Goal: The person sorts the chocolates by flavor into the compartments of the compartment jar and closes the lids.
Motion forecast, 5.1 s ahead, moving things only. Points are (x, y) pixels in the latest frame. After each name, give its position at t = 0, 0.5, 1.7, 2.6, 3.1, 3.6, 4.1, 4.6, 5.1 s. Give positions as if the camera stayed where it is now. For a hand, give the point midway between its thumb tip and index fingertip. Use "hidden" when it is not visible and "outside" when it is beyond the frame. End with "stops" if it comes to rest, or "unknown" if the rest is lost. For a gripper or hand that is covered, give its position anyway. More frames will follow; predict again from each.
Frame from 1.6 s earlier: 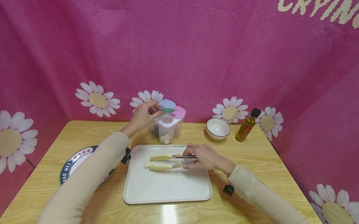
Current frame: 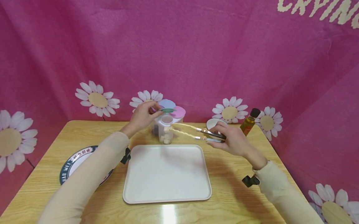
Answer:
metal tongs with yellow tips: (200, 134) (199, 123) (213, 136) (241, 161) (248, 165) (247, 166) (245, 169) stops
white chocolate piece: (168, 129) (168, 117) hidden hidden hidden hidden hidden hidden hidden
right hand: (210, 138) (208, 128) (221, 138) (247, 163) (254, 167) (251, 168) (249, 172) (246, 157) (219, 140)

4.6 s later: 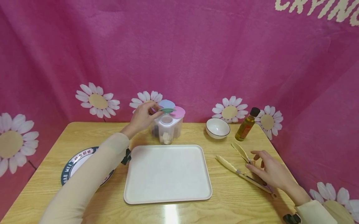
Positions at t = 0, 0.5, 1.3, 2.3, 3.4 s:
left hand: (165, 112) (164, 112) (165, 113) (165, 116) (166, 123)
right hand: (247, 156) (219, 140) (187, 118) (173, 115) (172, 124)

